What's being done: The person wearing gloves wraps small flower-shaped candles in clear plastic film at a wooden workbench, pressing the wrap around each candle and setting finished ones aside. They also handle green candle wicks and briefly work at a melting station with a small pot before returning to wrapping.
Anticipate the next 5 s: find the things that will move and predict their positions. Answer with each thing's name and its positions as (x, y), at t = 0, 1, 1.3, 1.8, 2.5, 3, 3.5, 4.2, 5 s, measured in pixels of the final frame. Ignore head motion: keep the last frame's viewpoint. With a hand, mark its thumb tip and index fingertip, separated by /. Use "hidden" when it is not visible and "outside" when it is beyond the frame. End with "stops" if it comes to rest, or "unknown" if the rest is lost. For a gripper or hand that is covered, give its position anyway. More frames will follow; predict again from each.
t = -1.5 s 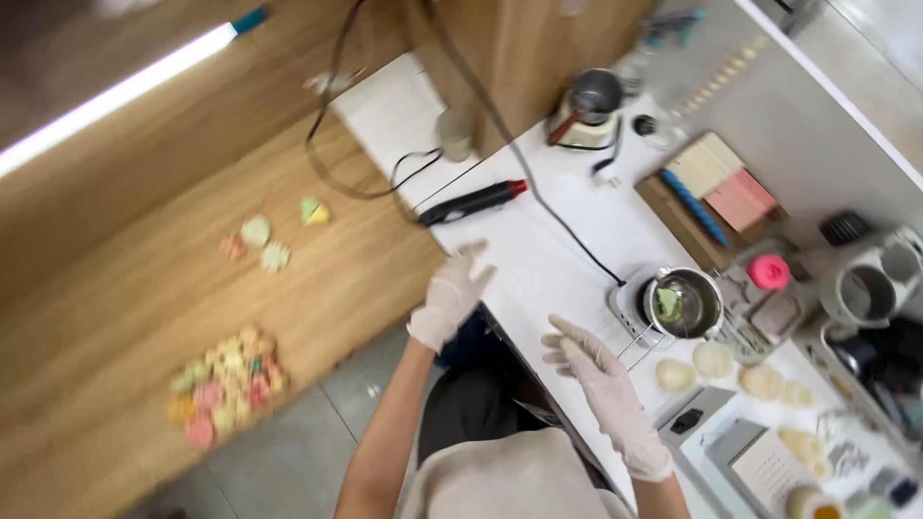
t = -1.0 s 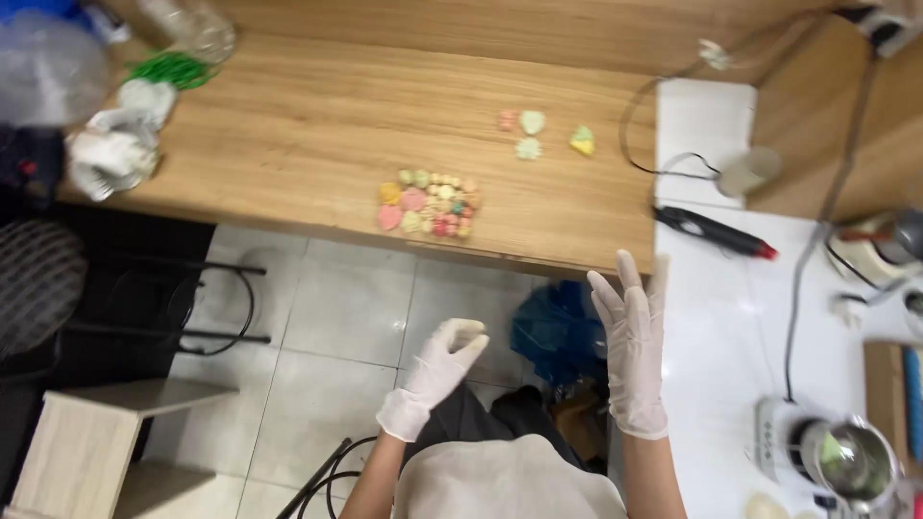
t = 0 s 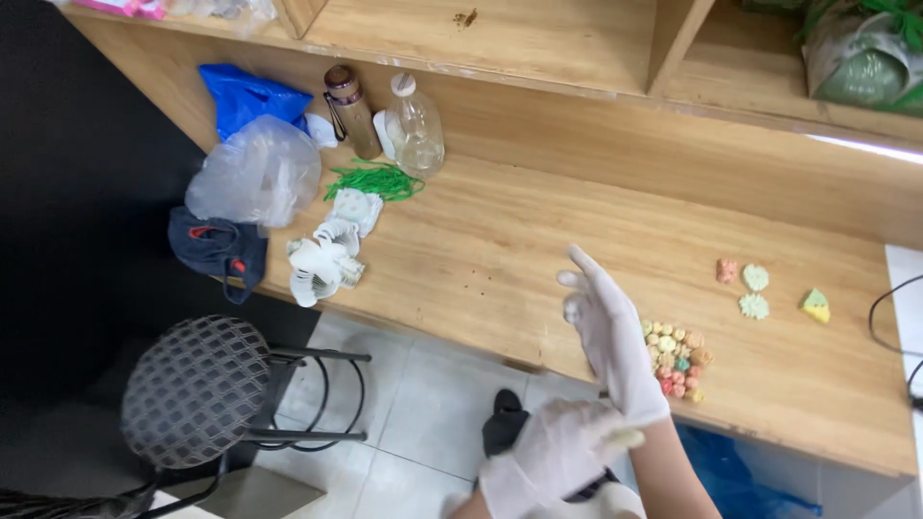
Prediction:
green and white leaf-print gift box: hidden outside (458, 24) (493, 191) (493, 252) (475, 216) (442, 214) (280, 254) (327, 241)
green ribbon: hidden outside (470, 2) (508, 184) (522, 204) (495, 204) (461, 190) (411, 187) (415, 171)
left hand: (636, 441)/(615, 431) (420, 177)/(426, 161) (413, 136)/(423, 98) (501, 206)/(494, 160) (497, 240)/(501, 232) (489, 228)/(491, 206) (452, 223)/(454, 198) (297, 253)/(271, 237) (332, 248)/(307, 234)
right hand: (595, 275)/(570, 252) outside (448, 50)/(482, 3) (516, 194)/(529, 191) (563, 192)/(575, 196) (502, 219)/(507, 223) (461, 208)/(464, 209) (403, 165)/(410, 168) (425, 171)/(426, 177)

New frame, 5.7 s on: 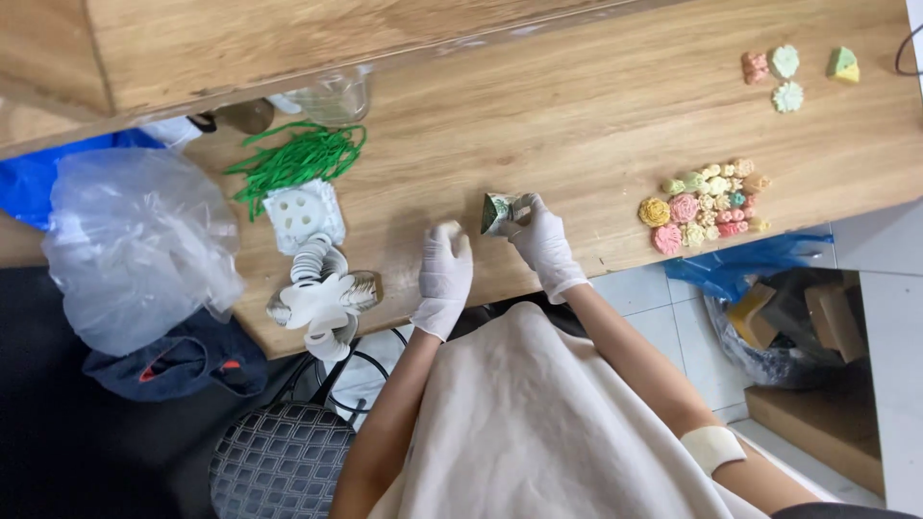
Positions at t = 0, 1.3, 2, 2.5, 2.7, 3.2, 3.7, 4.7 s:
green and white leaf-print gift box: (500, 215) (502, 233) (507, 231) (488, 233) (485, 228) (488, 227) (484, 236) (304, 312)
pink flower-shaped candle: hidden hidden hidden hidden hidden (497, 237) (490, 240) (317, 314)
clear plastic packet with printed paper: hidden hidden hidden hidden hidden hidden (493, 241) (324, 311)
left hand: (466, 238)/(451, 219) (510, 252)/(493, 235) (529, 261)/(500, 255) (493, 244)/(461, 232) (494, 241)/(484, 234) (479, 241)/(476, 224) (487, 255)/(474, 228) (324, 323)/(304, 297)
right hand: (499, 227)/(517, 206) (497, 240)/(505, 216) (522, 224)/(499, 212) (501, 237)/(504, 228) (497, 234)/(501, 229) (506, 227)/(520, 221) (536, 239)/(522, 224) (332, 320)/(333, 303)

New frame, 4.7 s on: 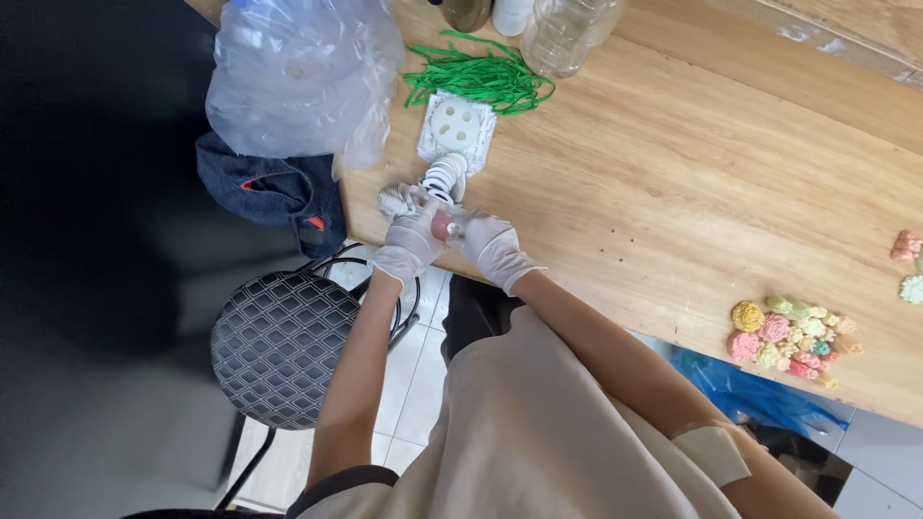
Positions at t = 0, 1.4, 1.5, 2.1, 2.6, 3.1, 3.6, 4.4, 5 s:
green and white leaf-print gift box: (427, 216) (442, 240) stops
pink flower-shaped candle: (441, 225) (586, 219) (626, 234) (749, 311) (756, 334) (775, 308) (789, 289) (822, 342) (761, 367)
clear plastic packet with printed paper: (448, 226) (603, 218) (645, 238) (788, 311) (787, 346) (802, 319) (804, 317) (842, 357) (846, 374)
left hand: (444, 237)/(438, 204) (590, 224)/(567, 169) (629, 232)/(619, 183) (777, 283)/(798, 261) (768, 329)/(773, 309) (758, 298)/(773, 278) (825, 285)/(820, 257) (910, 373)/outside outside
right hand: (452, 238)/(459, 223) (615, 247)/(635, 212) (657, 257)/(687, 232) (798, 340)/(836, 310) (806, 383)/(811, 363) (831, 372)/(845, 367) (839, 398)/(856, 387) (807, 350)/(777, 326) (819, 375)/(787, 336)

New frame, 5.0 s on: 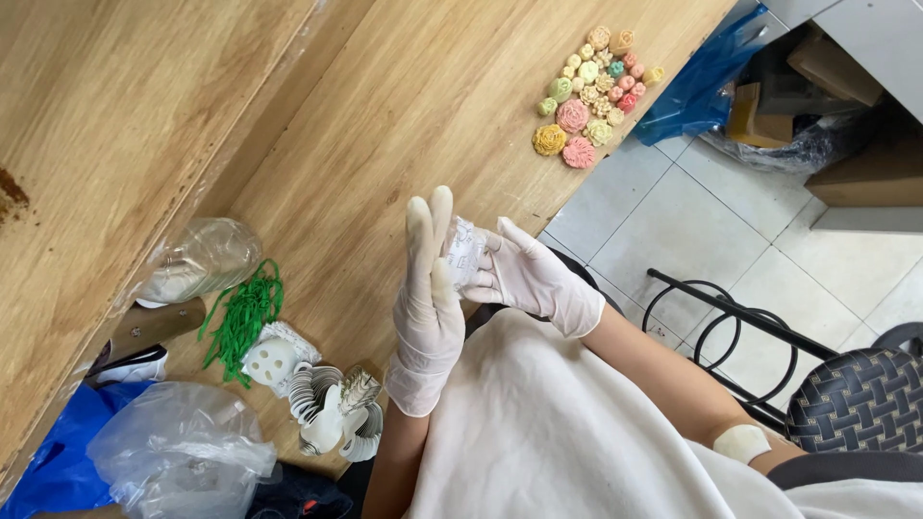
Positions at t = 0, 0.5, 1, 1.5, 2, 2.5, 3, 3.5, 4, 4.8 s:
pink flower-shaped candle: (515, 218) (554, 202) (553, 170) (521, 169) stops
clear plastic packet with printed paper: (463, 252) (391, 262) (411, 264) (417, 259) (391, 280) (379, 262) (346, 286) (327, 350) (252, 305) (255, 338)
small white mold with holes: (271, 362) (271, 362) (271, 362) (271, 362) (271, 362) (271, 362) (271, 362) (271, 362) (211, 388) (206, 387)
left hand: (442, 262)/(419, 209) (322, 257)/(307, 208) (347, 251)/(341, 211) (351, 241)/(351, 196) (324, 260)/(323, 213) (305, 261)/(314, 224) (367, 306)/(342, 285) (349, 363)/(325, 345) (221, 392)/(159, 411) (218, 371)/(218, 364)
right hand: (502, 217)/(456, 231) (548, 198)/(542, 195) (549, 175)/(560, 172) (497, 176)/(486, 173) (388, 227)/(382, 223) (363, 219)/(366, 217) (323, 239)/(335, 243) (377, 341)/(340, 355) (249, 318)/(233, 312) (250, 316)/(249, 300)

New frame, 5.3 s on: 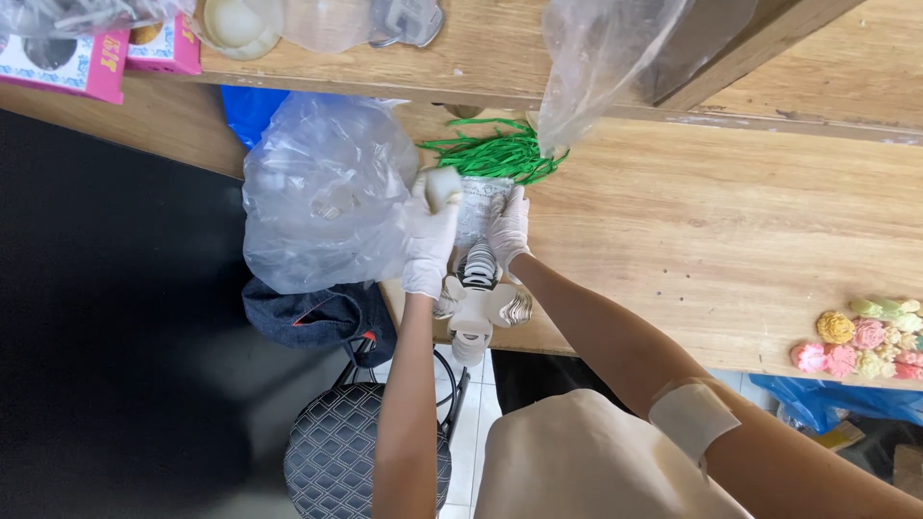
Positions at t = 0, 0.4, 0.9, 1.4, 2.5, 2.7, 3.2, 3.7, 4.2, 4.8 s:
small white mold with holes: (443, 187) (474, 195) (474, 225) stops
green and white leaf-print gift box: hidden hidden hidden outside outside outside outside (847, 428) (892, 474) (644, 450)
green ribbon: hidden hidden hidden hidden outside outside (899, 327) (725, 337) (703, 331) (645, 325)
left hand: (455, 188)/(437, 181) (488, 205)/(453, 173) (495, 215)/(456, 167) (531, 216)/(478, 165) outside outside (792, 404)/(830, 361) (732, 381)/(702, 335) (730, 403)/(723, 353) (589, 393)/(567, 354)
right hand: (499, 195)/(506, 189) (499, 195)/(503, 188) (524, 192)/(520, 189) outside outside outside outside (792, 372)/(783, 359) (741, 361)/(736, 346) (718, 299)/(728, 301)

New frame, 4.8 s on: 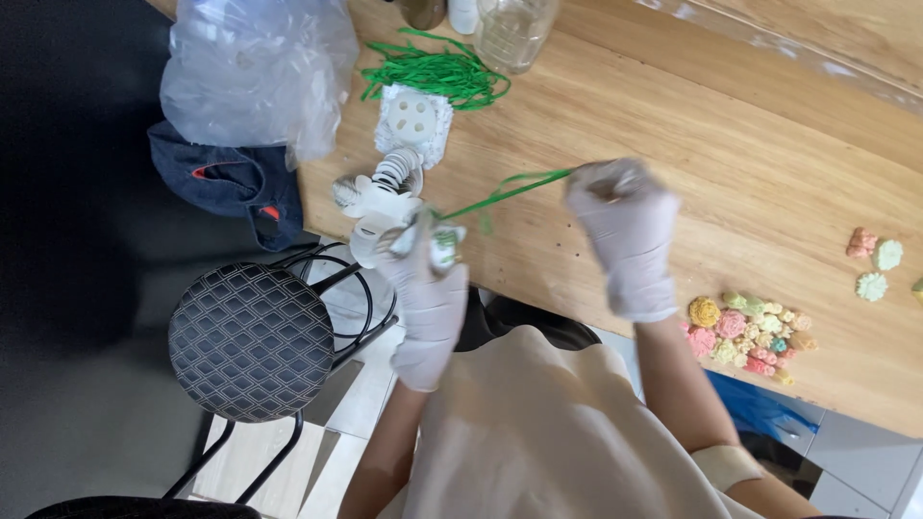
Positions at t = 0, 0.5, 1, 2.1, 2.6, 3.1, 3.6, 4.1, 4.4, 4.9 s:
green and white leaf-print gift box: (433, 245) (319, 255) (304, 206) (606, 292) (616, 249) (637, 253) (640, 256) (662, 262) (629, 259) (607, 243)
green ribbon: (508, 193) (421, 58) (479, 76) hidden hidden hidden hidden hidden hidden hidden
left hand: (456, 266)/(434, 210) (376, 278)/(304, 250) (379, 250)/(325, 212) (555, 243)/(581, 260) (586, 278)/(564, 242) (593, 264)/(586, 234) (593, 256)/(589, 234) (595, 279)/(589, 252) (645, 308)/(644, 300) (575, 257)/(570, 244)
right hand: (576, 177)/(584, 182) (417, 51)/(427, 51) (486, 78)/(491, 91) (593, 295)/(591, 280) (583, 260)/(589, 257) (601, 249)/(610, 246) (604, 251)/(602, 237) (636, 252)/(629, 228) (610, 240)/(611, 232) (593, 247)/(597, 244)

